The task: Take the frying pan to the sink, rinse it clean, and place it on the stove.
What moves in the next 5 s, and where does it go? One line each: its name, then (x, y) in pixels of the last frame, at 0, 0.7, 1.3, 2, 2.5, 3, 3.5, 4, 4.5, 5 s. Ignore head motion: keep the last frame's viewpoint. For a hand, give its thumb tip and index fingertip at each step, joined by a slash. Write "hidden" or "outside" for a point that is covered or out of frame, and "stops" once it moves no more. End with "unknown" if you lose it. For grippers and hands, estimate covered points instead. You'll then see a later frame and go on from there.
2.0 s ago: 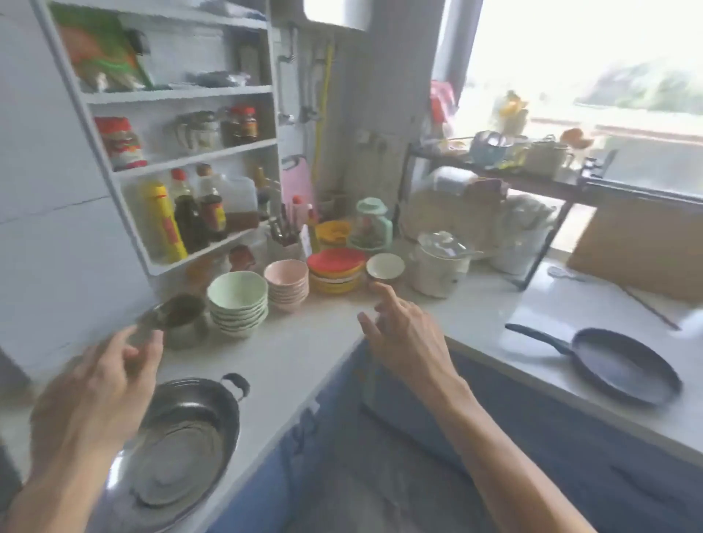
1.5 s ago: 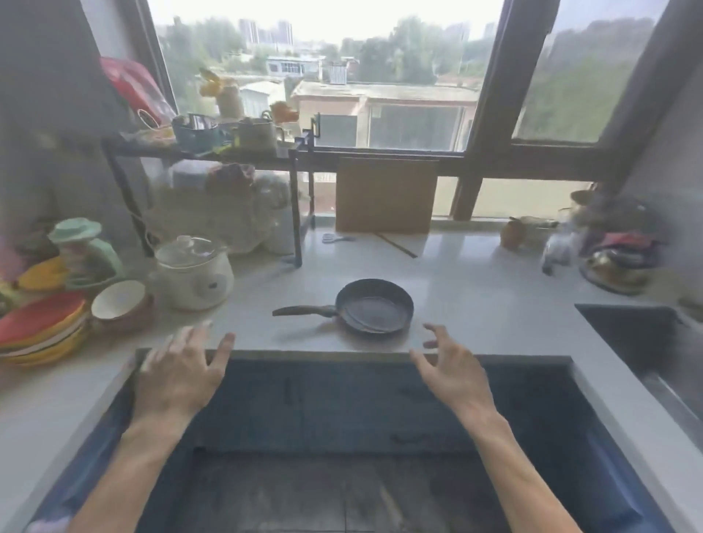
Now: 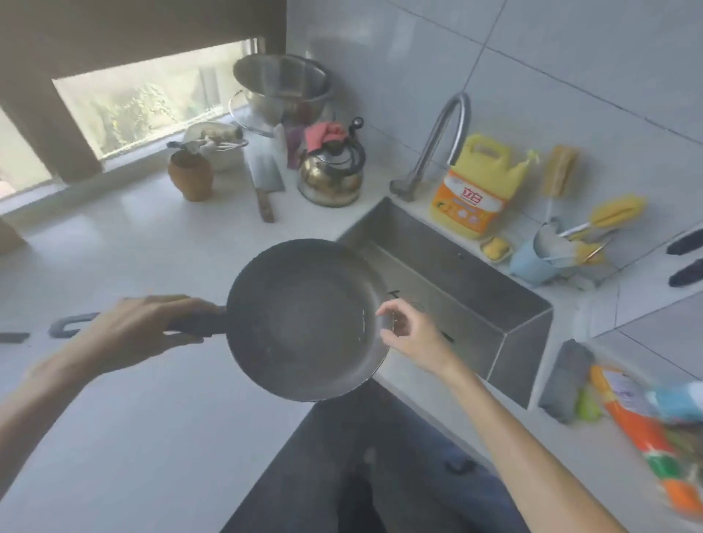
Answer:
black frying pan: (310, 320) (445, 300) (419, 321) (418, 320) (426, 311) (421, 264) (416, 252) (421, 257) (420, 251) (428, 250)
left hand: (207, 343)/(230, 313) (398, 270)/(409, 268) (391, 263)/(400, 252) (399, 186)/(397, 184) (365, 285)/(364, 286) (359, 236)/(367, 235) (355, 233)/(355, 226) (354, 250)/(358, 240) (366, 222)/(365, 219) (354, 253)/(362, 241)
right hand: (385, 337)/(378, 320) (474, 331)/(473, 322) (449, 345)/(448, 329) (446, 346)/(446, 329) (455, 342)/(452, 324) (452, 290)/(451, 278) (446, 280)/(447, 267) (458, 275)/(453, 261) (449, 283)/(447, 268) (466, 268)/(463, 250)

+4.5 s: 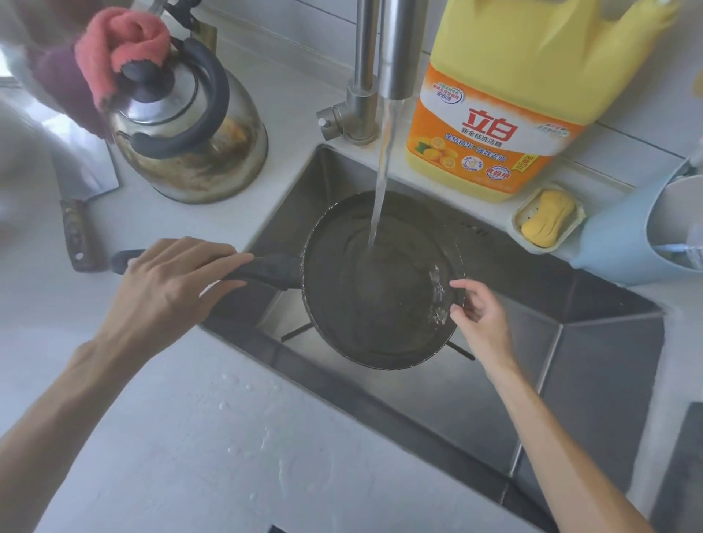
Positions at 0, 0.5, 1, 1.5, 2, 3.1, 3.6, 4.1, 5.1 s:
black frying pan: (382, 280) (400, 273) (392, 282) (413, 304) (402, 278) (419, 280) (393, 291) (415, 291) (423, 300)
left hand: (239, 270)/(244, 253) (253, 313)/(262, 284) (248, 281)/(256, 261) (280, 316)/(286, 297) (261, 296)/(265, 273) (275, 316)/(282, 290) (245, 292)/(254, 269) (271, 313)/(280, 290) (277, 317)/(288, 291)
right hand: (455, 311)/(447, 288) (484, 292)/(475, 262) (466, 316)/(458, 290) (494, 307)/(478, 281) (480, 299)/(473, 277) (514, 288)/(498, 261) (477, 318)/(463, 290) (506, 296)/(490, 270) (512, 310)/(496, 286)

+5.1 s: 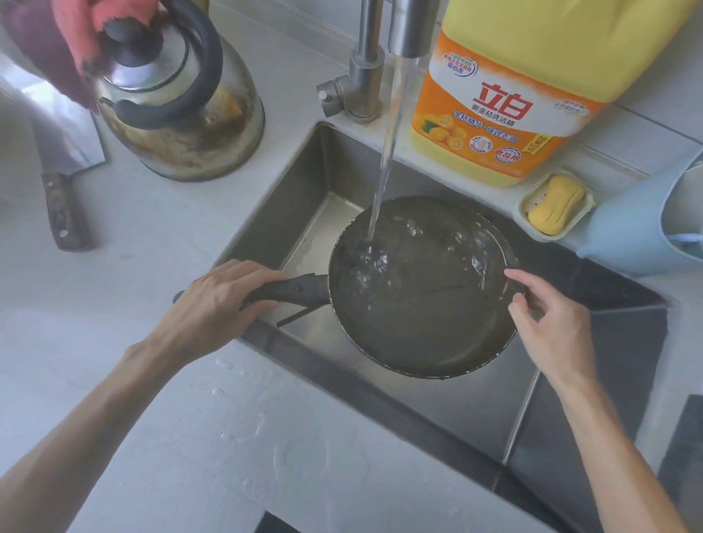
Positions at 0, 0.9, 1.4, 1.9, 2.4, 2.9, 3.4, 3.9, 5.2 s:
black frying pan: (425, 287) (422, 222) (418, 231) (407, 261) (391, 254) (381, 242) (391, 260) (376, 244) (389, 257)
left hand: (272, 301)/(284, 275) (261, 246)/(271, 223) (272, 252)/(268, 237) (266, 252)/(256, 239) (251, 242)/(246, 227) (241, 230)/(235, 218) (252, 269)/(241, 253) (235, 229)/(224, 221) (253, 251)/(247, 240)
right hand: (516, 299)/(501, 274) (494, 271)/(501, 236) (482, 273)/(505, 245) (467, 258)/(471, 235) (470, 276)/(473, 242) (462, 283)/(468, 226) (477, 270)/(472, 226) (451, 293)/(461, 231) (477, 256)/(462, 234)

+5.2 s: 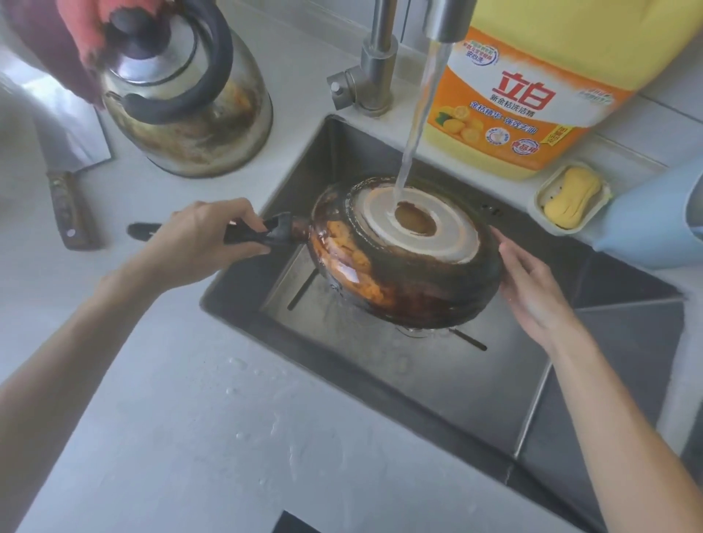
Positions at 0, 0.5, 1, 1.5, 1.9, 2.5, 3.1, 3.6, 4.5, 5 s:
black frying pan: (405, 253) (391, 234) (417, 249) (406, 218) (419, 253) (394, 238) (422, 245) (409, 256) (408, 277) (458, 303)
left hand: (267, 249)/(261, 237) (247, 262)/(246, 252) (283, 250)/(275, 238) (265, 238)/(255, 231) (287, 261)/(279, 251) (250, 235)/(240, 235) (270, 251)/(264, 231) (278, 259)/(275, 268) (275, 267)/(281, 247) (342, 280)/(347, 258)
right hand: (496, 251)/(478, 229) (478, 272)/(482, 221) (511, 243)/(491, 223) (494, 252)/(493, 212) (505, 237)/(486, 228) (477, 276)/(478, 236) (524, 255)/(499, 246) (494, 266)/(500, 237) (481, 302)/(481, 273) (522, 336)/(523, 307)

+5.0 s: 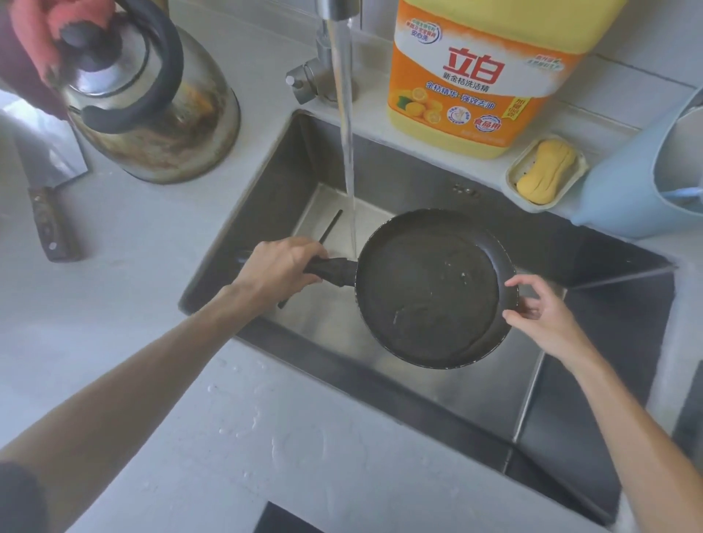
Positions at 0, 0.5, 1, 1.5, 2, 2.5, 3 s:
black frying pan: (436, 288) (418, 298) (419, 302) (418, 300) (415, 297) (432, 306) (432, 246)
left hand: (320, 274)/(323, 251) (328, 279)/(330, 270) (284, 95)/(287, 90) (310, 81)/(308, 81) (313, 288)/(320, 266) (301, 285)/(310, 273) (249, 251)/(251, 227)
right hand: (505, 317)/(503, 288) (472, 327)/(470, 304) (469, 331)/(470, 304) (466, 327)/(467, 304) (470, 326)/(467, 303) (501, 328)/(499, 305) (523, 289)/(538, 263)

